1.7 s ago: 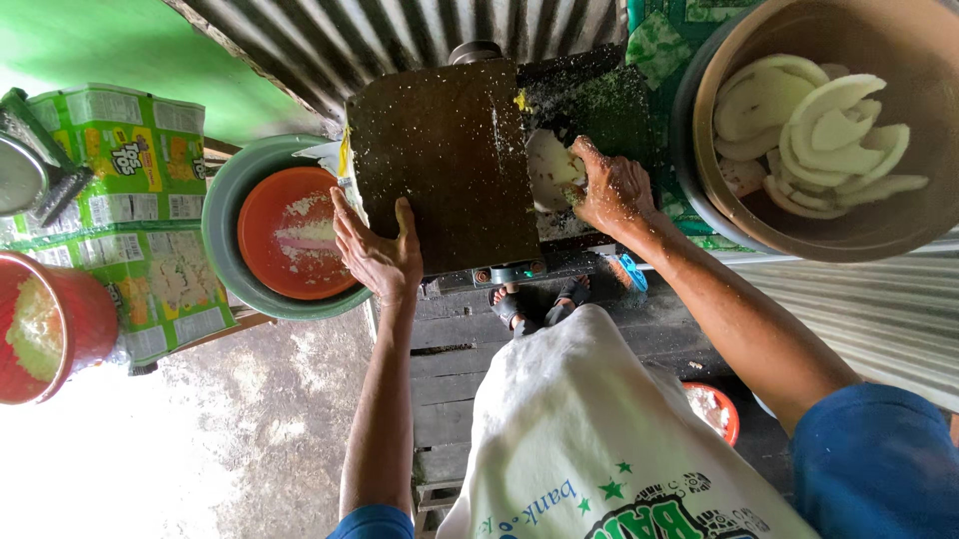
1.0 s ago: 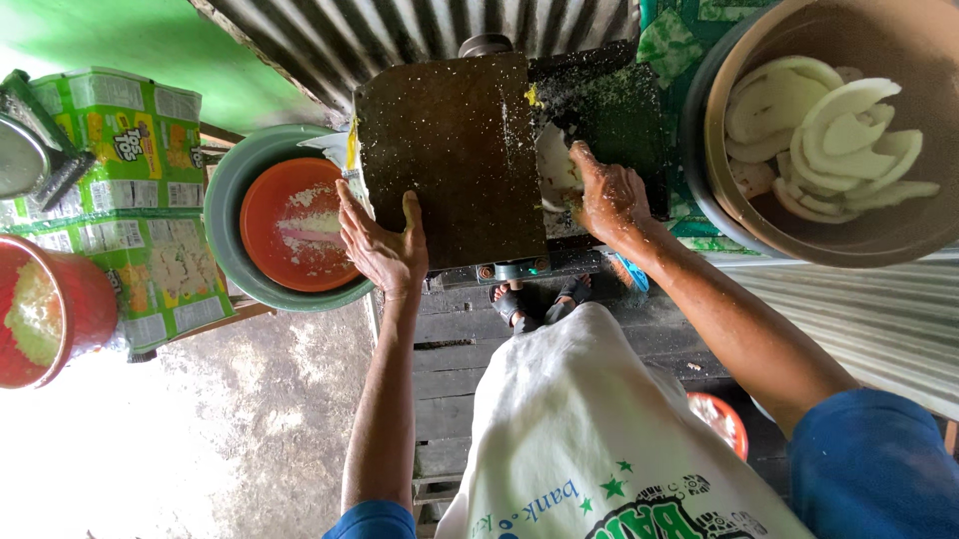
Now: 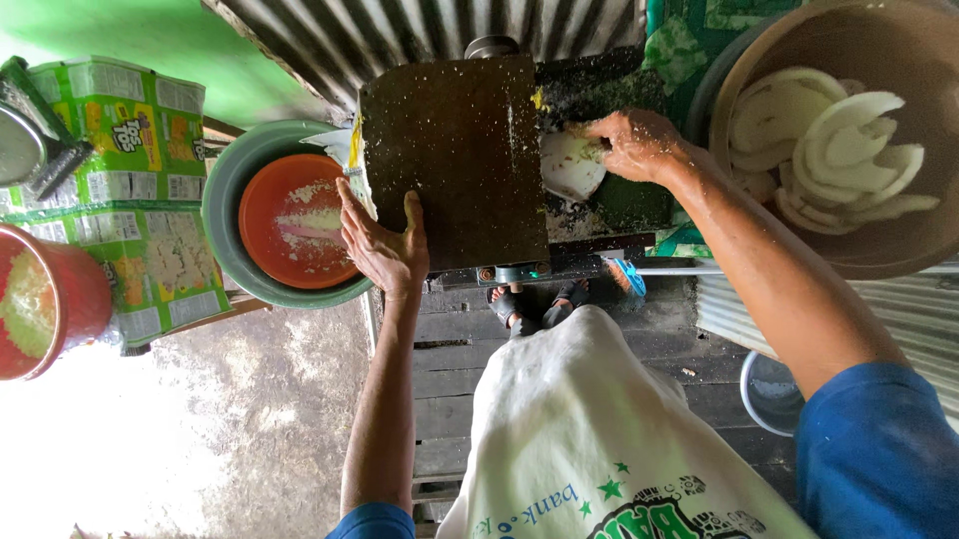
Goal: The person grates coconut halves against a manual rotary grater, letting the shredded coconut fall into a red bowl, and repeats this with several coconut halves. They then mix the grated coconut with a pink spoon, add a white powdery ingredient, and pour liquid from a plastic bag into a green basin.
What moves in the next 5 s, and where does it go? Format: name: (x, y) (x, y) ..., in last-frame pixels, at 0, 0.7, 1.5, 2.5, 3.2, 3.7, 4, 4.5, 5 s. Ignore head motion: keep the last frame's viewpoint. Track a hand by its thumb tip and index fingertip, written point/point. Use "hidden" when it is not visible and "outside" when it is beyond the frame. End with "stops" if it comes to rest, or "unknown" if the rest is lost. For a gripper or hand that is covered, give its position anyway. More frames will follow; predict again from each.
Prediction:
large white coconut half: (572, 162) (568, 166) (564, 166) (562, 165) (557, 171) (553, 172) (552, 171) (563, 174) (560, 172)
right hand: (595, 152)/(564, 134) (593, 154)/(560, 141) (576, 156)/(567, 115) (576, 174)/(572, 139) (555, 193)/(570, 137) (547, 192)/(567, 130) (538, 191)/(559, 143) (570, 162)/(554, 132) (568, 173)/(564, 143)

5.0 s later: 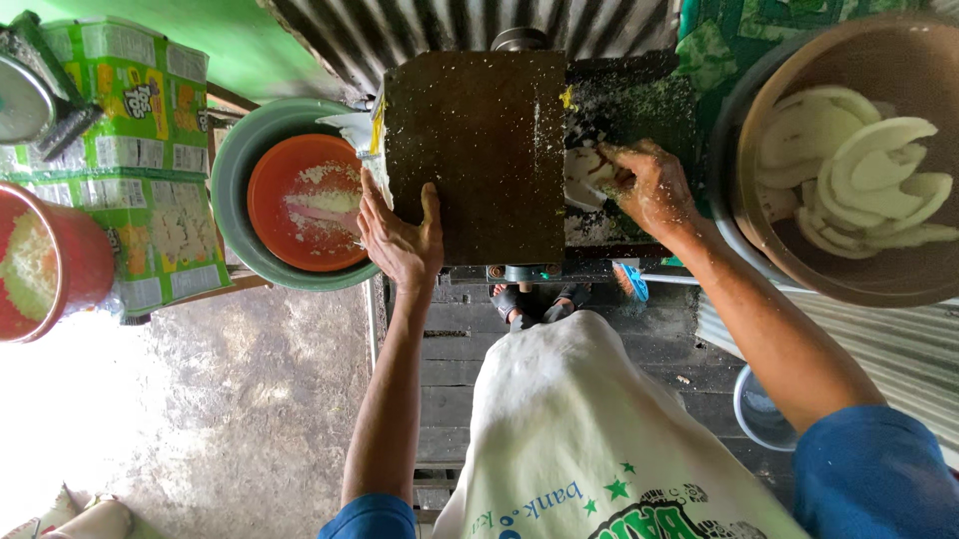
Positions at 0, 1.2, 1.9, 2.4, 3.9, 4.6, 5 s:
right hand: (595, 179)/(594, 148) (592, 131)/(576, 141) (596, 167)/(598, 151) (584, 172)/(593, 161) (584, 171)/(581, 156) (604, 166)/(604, 150) (594, 172)/(589, 151)

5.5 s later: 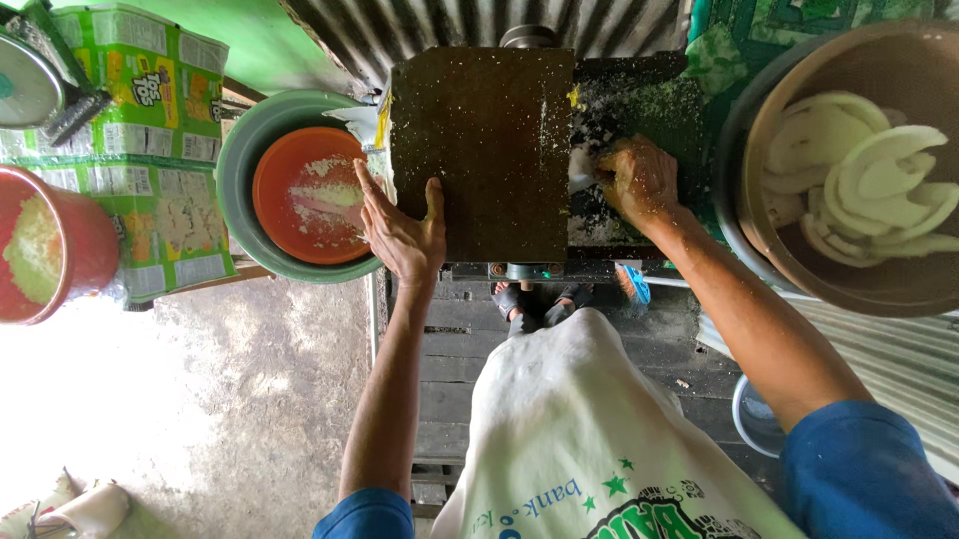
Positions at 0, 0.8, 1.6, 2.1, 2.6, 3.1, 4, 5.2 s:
white coconut piece with brown specks: hidden hidden hidden hidden hidden hidden (784, 141) (621, 169)
left hand: (434, 175)/(345, 157) (432, 166)/(340, 151) (432, 167)/(338, 153) (435, 171)/(341, 154) (434, 168)/(340, 155) (433, 165)/(337, 151) (427, 173)/(352, 155) (433, 172)/(365, 152)
right hand: (602, 178)/(590, 159) (592, 182)/(576, 168) (581, 165)/(570, 157) (586, 154)/(578, 148) (583, 156)/(579, 154) (583, 167)/(570, 160) (771, 130)/(777, 112) (634, 180)/(635, 134)

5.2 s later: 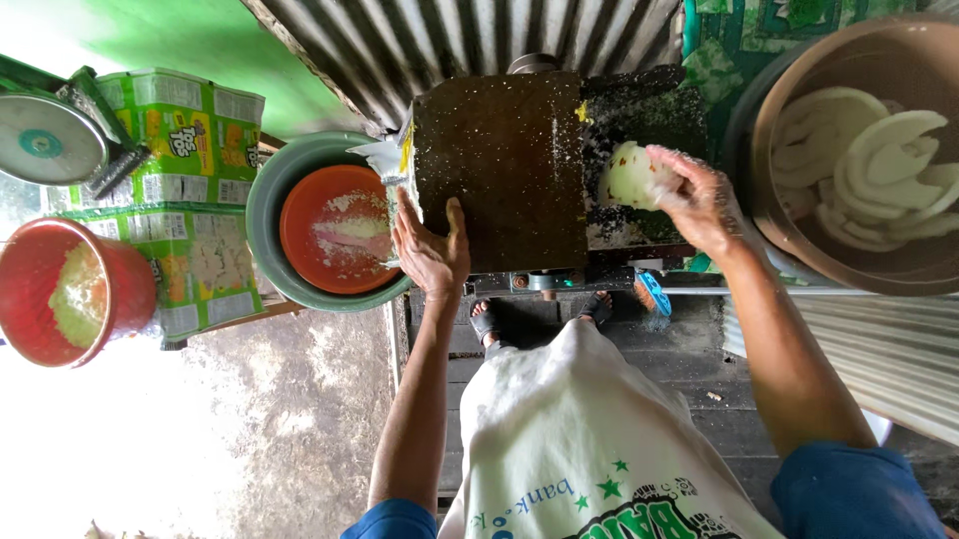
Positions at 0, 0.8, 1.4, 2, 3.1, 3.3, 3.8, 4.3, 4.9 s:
white coconut piece with brown specks: (634, 177) (608, 192) (601, 189) (598, 188) stops
left hand: (454, 192)/(388, 179) (451, 197)/(382, 183) (450, 200)/(382, 188) (449, 200)/(388, 192) stops
right hand: (648, 186)/(644, 142) (620, 209)/(616, 174) (622, 209)/(614, 179) (612, 204)/(607, 178) (619, 191)/(613, 180) (615, 184)/(613, 177) (613, 171)/(611, 173) (605, 172)/(595, 173) (600, 178)/(591, 168)

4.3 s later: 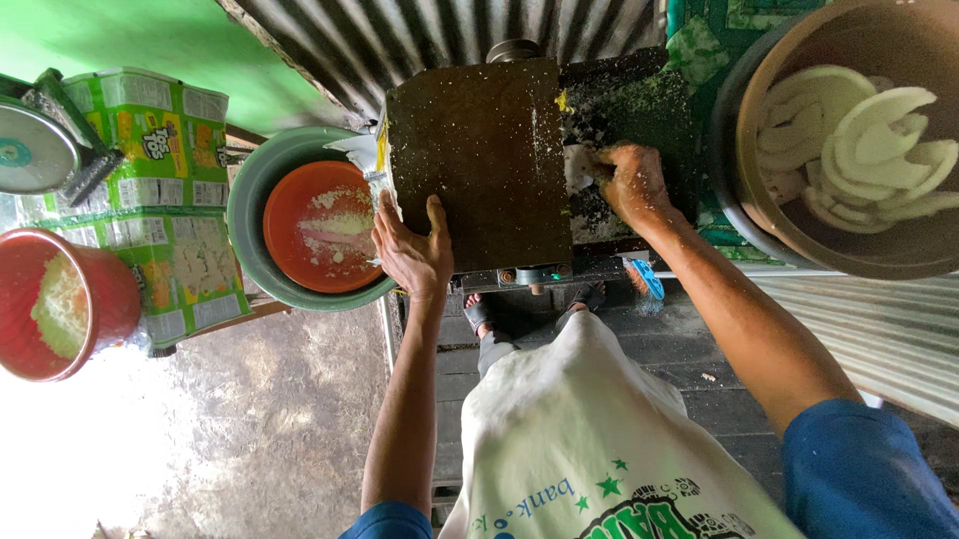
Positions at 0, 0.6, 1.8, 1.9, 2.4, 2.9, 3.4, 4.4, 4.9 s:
white coconut piece with brown specks: (580, 166) (578, 167) (570, 174) (569, 174) (566, 179) stops
small white coconut chunk: hidden hidden hidden hidden hidden hidden hidden (816, 89) (615, 167)
right hand: (589, 156)/(579, 158) (585, 163)/(575, 152) (567, 161)/(560, 153) (566, 162)/(558, 150) (576, 156)/(574, 162) (798, 120)/(799, 103) (761, 128)/(763, 107) (814, 115)/(804, 99) (617, 166)/(612, 153)

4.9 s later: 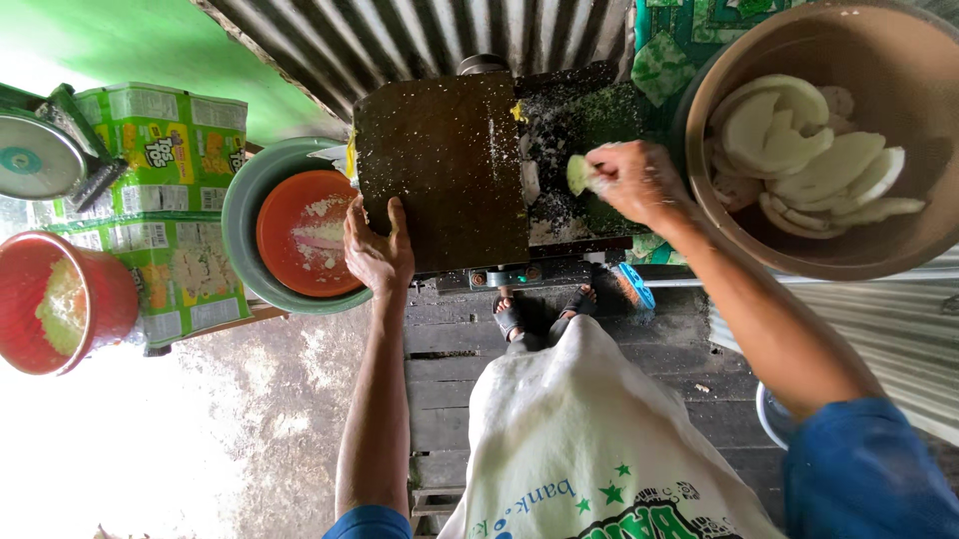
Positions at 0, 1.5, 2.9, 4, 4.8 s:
small white coconut chunk: (581, 174) (536, 187) (531, 164) (528, 172) (526, 171)
right hand: (582, 172)/(578, 160) (538, 187)/(551, 197) (533, 129)/(538, 137) (525, 158)/(521, 157) (535, 142)/(534, 154)

